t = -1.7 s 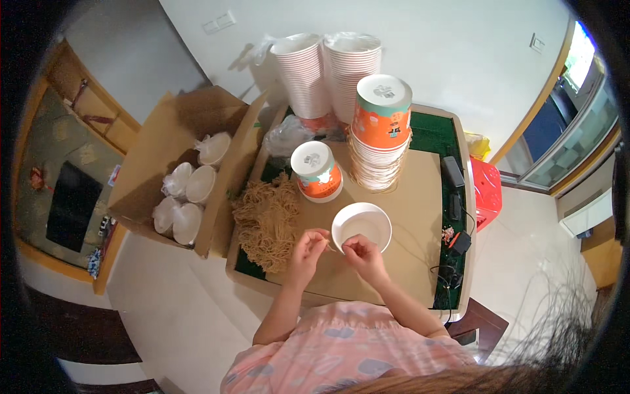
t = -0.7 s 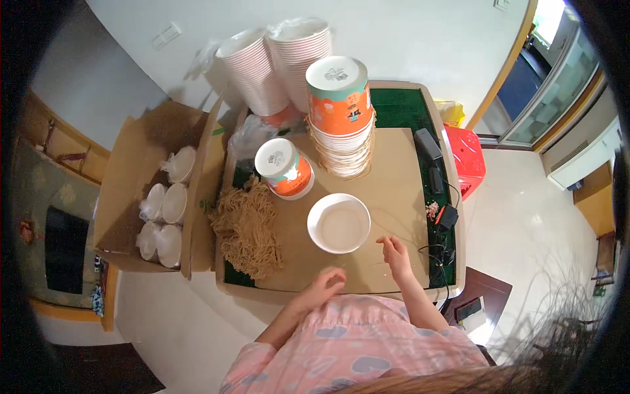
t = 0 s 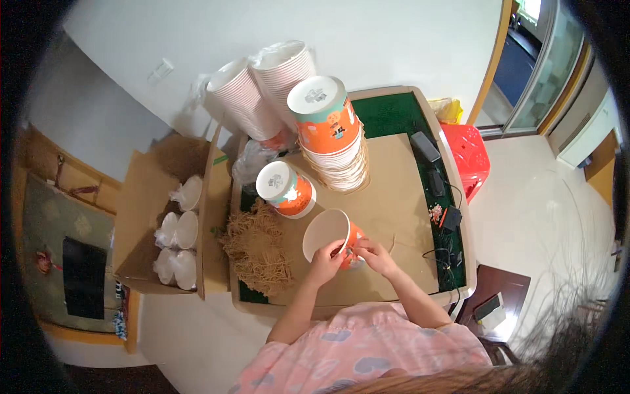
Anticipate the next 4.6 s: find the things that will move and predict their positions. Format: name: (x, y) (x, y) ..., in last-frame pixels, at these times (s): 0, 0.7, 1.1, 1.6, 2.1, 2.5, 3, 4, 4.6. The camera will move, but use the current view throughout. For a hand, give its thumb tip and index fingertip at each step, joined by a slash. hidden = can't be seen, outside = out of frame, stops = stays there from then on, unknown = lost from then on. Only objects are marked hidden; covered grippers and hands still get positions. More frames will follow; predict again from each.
orange paper bucket with white interior: (331, 237) (332, 243) (334, 243) (333, 244) (335, 243) (338, 246) (336, 249) (331, 251) (330, 250)
piece of brown twine: (390, 247) (388, 244) (366, 257) (362, 247) (361, 247) (361, 252) (365, 255) (363, 254) (358, 254)
left hand: (343, 253)/(345, 241) (355, 256)/(359, 248) (357, 251)/(356, 250) (363, 250)/(356, 241) (357, 240)/(361, 245) (366, 243)/(368, 249) (364, 250)/(366, 252) (359, 257)/(357, 255) (351, 254)/(350, 253)
right hand: (357, 251)/(355, 256) (360, 252)/(356, 251) (372, 254)/(365, 258) (364, 251)/(362, 246) (364, 251)/(364, 249) (364, 258)/(363, 256) (369, 256)/(369, 254) (366, 256)/(364, 257) (361, 257)/(360, 254)

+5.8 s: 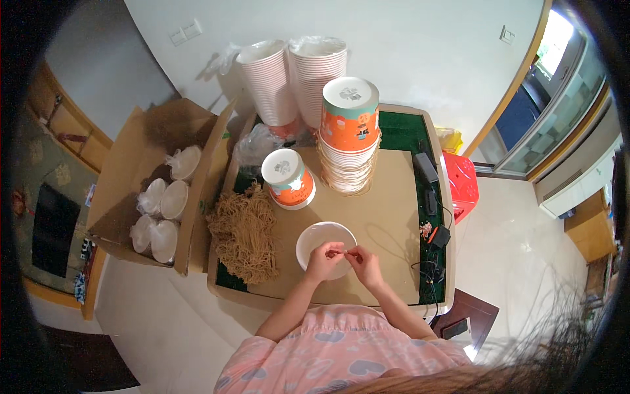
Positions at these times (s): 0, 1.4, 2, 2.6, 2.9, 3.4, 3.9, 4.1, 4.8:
orange paper bucket with white interior: (327, 249) (325, 247) (348, 230) (351, 229) (354, 233) (341, 226) (338, 217) stops
piece of brown twine: (345, 253) (356, 259) (367, 220) (395, 209) (354, 211) (358, 261) (364, 246) (356, 254) (355, 243)
left hand: (341, 252)/(341, 247) (353, 265)/(351, 266) (337, 239)/(345, 233) (326, 252)/(332, 248) (355, 266)/(354, 263) (351, 247)/(352, 241) (350, 242)/(344, 241) (353, 242)/(350, 238) (351, 238)/(351, 233)
right hand: (347, 256)/(349, 254) (359, 257)/(359, 254) (376, 221)/(374, 218) (429, 214)/(426, 204) (380, 277)/(371, 276) (362, 260)/(360, 258) (358, 260)/(358, 261) (345, 271)/(343, 270) (355, 243)/(355, 244)

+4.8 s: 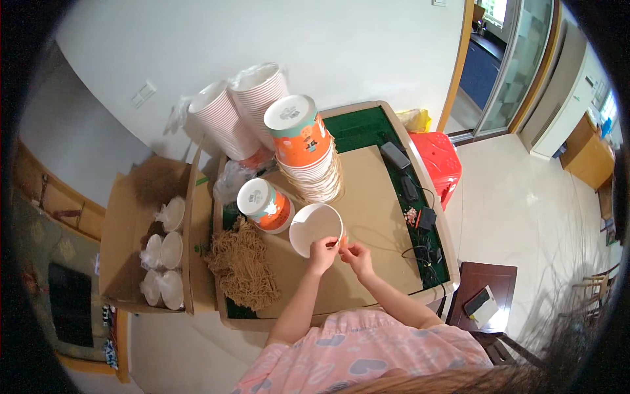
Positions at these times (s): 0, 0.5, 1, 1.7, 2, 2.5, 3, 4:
right hand: (343, 248)/(343, 249) (343, 241)/(344, 240) (346, 242)/(349, 243) (345, 245)/(348, 245) (348, 243)/(351, 243) stops

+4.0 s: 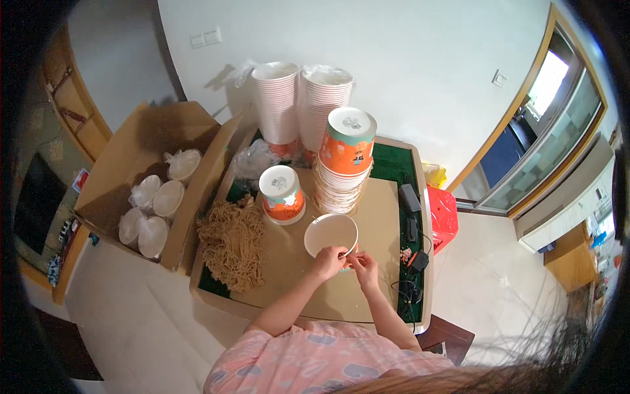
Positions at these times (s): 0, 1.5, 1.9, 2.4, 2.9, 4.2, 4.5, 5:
orange paper bucket with white interior: (331, 238) (332, 249) (333, 249) (333, 250) (331, 249) (335, 248) (336, 250) (322, 268)
piece of brown twine: (348, 256) (356, 265) (347, 264) (355, 264) (351, 263) (353, 263) stops
left hand: (345, 257)/(346, 254) (348, 264)/(349, 264) (347, 264)/(345, 261) (347, 266)/(346, 266) (347, 266)/(345, 265) (353, 272)/(349, 272) (355, 271)/(351, 272) (351, 265)/(352, 272)
right hand: (351, 257)/(352, 257) (360, 268)/(361, 264) (349, 266)/(351, 264) (357, 259)/(353, 248) (355, 261)/(357, 260) (355, 263)/(356, 263) (355, 265)/(357, 265) (355, 271)/(355, 268)

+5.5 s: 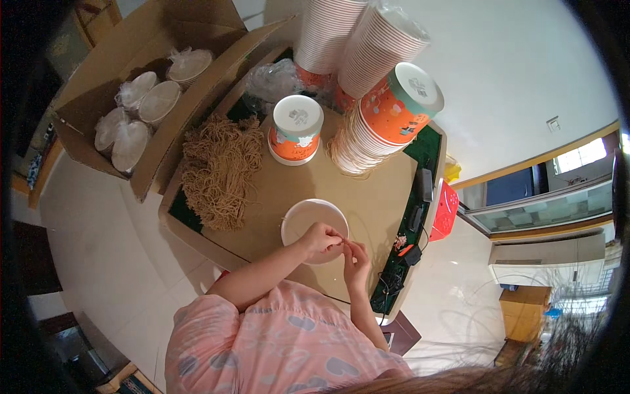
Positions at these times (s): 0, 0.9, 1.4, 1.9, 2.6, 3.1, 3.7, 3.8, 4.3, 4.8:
piece of brown twine: (345, 241) (341, 239) (332, 239) (331, 239) (335, 238) stops
left hand: (341, 240)/(343, 241) (336, 239)/(336, 237) (327, 237)/(327, 236) (327, 237)/(325, 236) (329, 232)/(327, 231) (332, 234)/(331, 235) stops

